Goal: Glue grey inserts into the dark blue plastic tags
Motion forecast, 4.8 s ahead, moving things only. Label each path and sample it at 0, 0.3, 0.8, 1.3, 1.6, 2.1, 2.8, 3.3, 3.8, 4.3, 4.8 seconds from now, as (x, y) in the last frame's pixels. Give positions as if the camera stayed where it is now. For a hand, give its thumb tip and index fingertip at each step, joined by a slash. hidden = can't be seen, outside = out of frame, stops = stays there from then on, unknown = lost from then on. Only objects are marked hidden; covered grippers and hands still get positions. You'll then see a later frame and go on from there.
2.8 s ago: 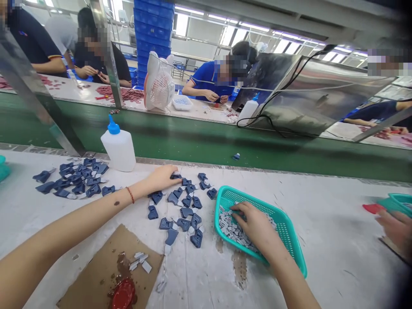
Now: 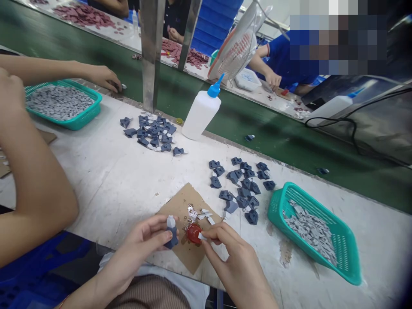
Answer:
dark blue plastic tag: (171, 234) (163, 222) (180, 225) (190, 229) (190, 233) (204, 238) hidden (253, 111) (247, 111) stops
small grey insert: (201, 235) (200, 234) (204, 234) (198, 234) (197, 236) (207, 243) hidden hidden hidden hidden hidden
dark blue plastic tag: (250, 137) (250, 137) (250, 137) (250, 137) (250, 137) (250, 137) hidden hidden hidden (193, 109) (198, 188)
left hand: (175, 227)/(178, 218) (172, 220)/(178, 209) (184, 225)/(183, 217) (194, 231)/(193, 224) (193, 234)/(194, 227) (203, 238)/(204, 228) (205, 192)/(208, 179) (194, 99)/(192, 96) unknown
right hand: (205, 236)/(202, 243) (206, 235)/(202, 241) (209, 235)/(205, 238) (200, 234)/(198, 238) (198, 237)/(198, 242) (219, 225)/(202, 220) (244, 173)/(224, 172) (229, 127)/(231, 125) (251, 135)/(255, 131) (248, 154)/(247, 151) (303, 182)/(291, 183)

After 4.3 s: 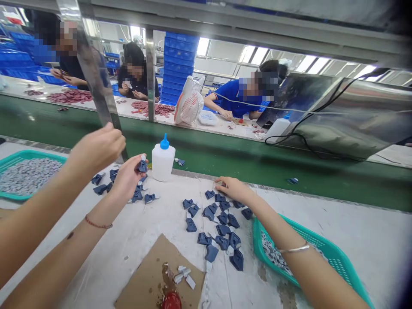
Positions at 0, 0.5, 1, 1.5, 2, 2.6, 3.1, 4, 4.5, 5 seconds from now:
dark blue plastic tag: (142, 165) (134, 252) (139, 303) outside outside outside outside outside (136, 307) outside
small grey insert: hidden hidden hidden outside outside outside outside outside (169, 308) outside
left hand: (143, 158)/(147, 157) (142, 238)/(145, 226) (155, 291)/(156, 276) outside outside outside outside (130, 308)/(141, 291) (139, 307)/(143, 294) outside/(151, 299)
right hand: (215, 186)/(215, 183) (263, 208)/(256, 210) (255, 227)/(258, 231) outside outside outside outside outside outside outside

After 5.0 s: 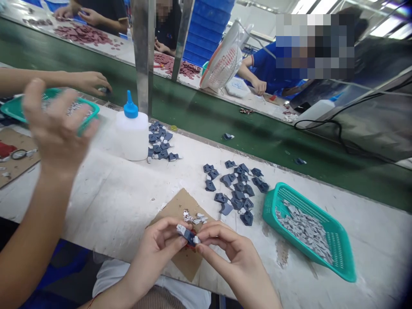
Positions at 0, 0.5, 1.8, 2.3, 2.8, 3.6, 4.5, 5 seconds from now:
dark blue plastic tag: (187, 234) (188, 238) (241, 232) (229, 127) (194, 116) stops
dark blue plastic tag: (228, 136) (228, 136) (228, 136) (199, 124) (190, 120) (235, 132) (241, 157) (232, 187)
dark blue plastic tag: (301, 160) (301, 160) (301, 160) (301, 160) (301, 160) (301, 160) (244, 162) (229, 159)
small grey insert: hidden hidden hidden hidden hidden hidden (271, 261) (270, 272)
left hand: (190, 234)/(188, 228) (192, 238)/(192, 232) (233, 237)/(232, 229) (215, 126)/(212, 125) (194, 120)/(189, 115) (237, 137)/(233, 135) (241, 163)/(235, 157) (229, 185)/(225, 184)
right hand: (198, 240)/(197, 241) (193, 245)/(198, 244) (234, 223)/(213, 215) unknown

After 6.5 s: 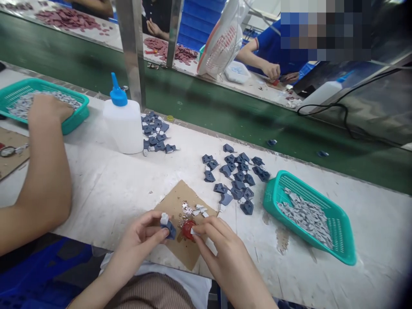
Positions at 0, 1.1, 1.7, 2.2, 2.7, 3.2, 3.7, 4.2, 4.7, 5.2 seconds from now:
dark blue plastic tag: (168, 226) (179, 228) (187, 234) (201, 236) (212, 160) (200, 115) (185, 110) stops
small grey insert: (193, 231) (203, 230) (196, 238) hidden hidden hidden hidden hidden hidden hidden
dark blue plastic tag: (272, 142) (272, 142) (272, 142) (272, 142) (272, 142) (272, 142) (256, 118) (328, 142) (186, 202) (168, 224)
small grey insert: hidden hidden hidden hidden hidden hidden (300, 203) (263, 235) (261, 237) (203, 237)
left hand: (169, 227)/(169, 220) (180, 231)/(179, 225) (190, 236)/(189, 229) (206, 237)/(202, 231) (207, 161)/(204, 154) (200, 109)/(195, 107) (218, 121)/(215, 117) (217, 141)/(213, 134) (182, 195)/(176, 189) (168, 225)/(166, 217)
right hand: (199, 233)/(192, 237) (205, 231)/(202, 233) (198, 240)/(196, 242) (209, 228)/(195, 221) (281, 211)/(264, 204) (286, 197)/(278, 196) (301, 204)/(294, 204) (269, 235)/(259, 234) (264, 239)/(259, 236) (209, 242)/(203, 236)

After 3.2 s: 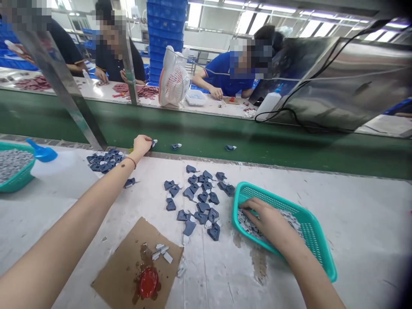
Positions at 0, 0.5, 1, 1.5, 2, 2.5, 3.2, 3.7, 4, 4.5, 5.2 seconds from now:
dark blue plastic tag: (153, 144) (137, 142) (137, 142) (137, 142) (137, 142) hidden hidden hidden hidden hidden hidden
dark blue plastic tag: (176, 146) (169, 147) (127, 186) (83, 260) (89, 281) (103, 285) (111, 282) (112, 288) (114, 294) (118, 296) (154, 256)
small grey insert: hidden (249, 215) (224, 261) (224, 264) (143, 285) (134, 283) (137, 282) (121, 292) (111, 303) (115, 306) hidden
left hand: (155, 137)/(152, 136) (173, 145)/(171, 142) (154, 170)/(154, 163) (114, 238)/(118, 229) (102, 278)/(106, 266) (110, 284)/(115, 276) (114, 283)/(119, 275) (107, 294)/(108, 284) (108, 299)/(107, 290) (115, 298)/(110, 293) (158, 259)/(158, 252)
right hand: (243, 209)/(238, 210) (248, 217)/(248, 217) (225, 260)/(223, 259) (223, 266)/(225, 262) (148, 290)/(143, 284) (141, 286)/(132, 286) (139, 283)/(133, 292) (126, 293)/(118, 294) (112, 307)/(111, 305) (110, 301)/(126, 277) (164, 246)/(157, 234)

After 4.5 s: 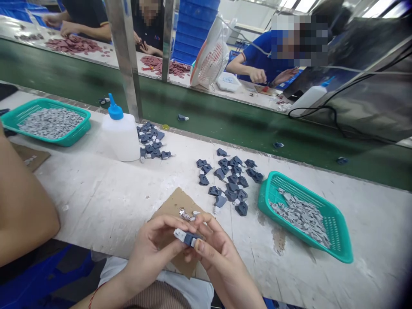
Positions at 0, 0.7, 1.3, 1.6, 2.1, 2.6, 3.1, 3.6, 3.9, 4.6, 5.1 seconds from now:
dark blue plastic tag: (186, 238) (218, 215) (235, 110) (225, 105) stops
dark blue plastic tag: (183, 118) (183, 118) (183, 118) (198, 119) (222, 120) (246, 122) (243, 139) (238, 140) (236, 156) (165, 219) (164, 227)
dark blue plastic tag: (279, 144) (279, 144) (279, 144) (279, 144) (279, 144) (265, 128) (241, 143) (221, 150) stops
small grey insert: hidden hidden hidden hidden hidden (297, 207) (265, 239) (267, 240) (268, 242) (230, 233) (190, 234)
left hand: (188, 238)/(188, 233) (225, 216)/(223, 212) (189, 114)/(185, 112) (171, 115)/(166, 110) (169, 106)/(162, 101) (234, 131)/(229, 127) (230, 144)/(225, 141) (223, 143)/(218, 142) (214, 157)/(216, 158) (166, 217)/(168, 210) (165, 231)/(165, 225)
right hand: (196, 236)/(195, 225) (230, 207)/(212, 200) (309, 214)/(297, 211) (280, 195)/(271, 196) (276, 198)/(271, 198) (299, 208)/(289, 204) (272, 249)/(262, 241) (274, 245)/(267, 241) (279, 240)/(270, 238) (235, 239)/(235, 239) (194, 237)/(190, 242)

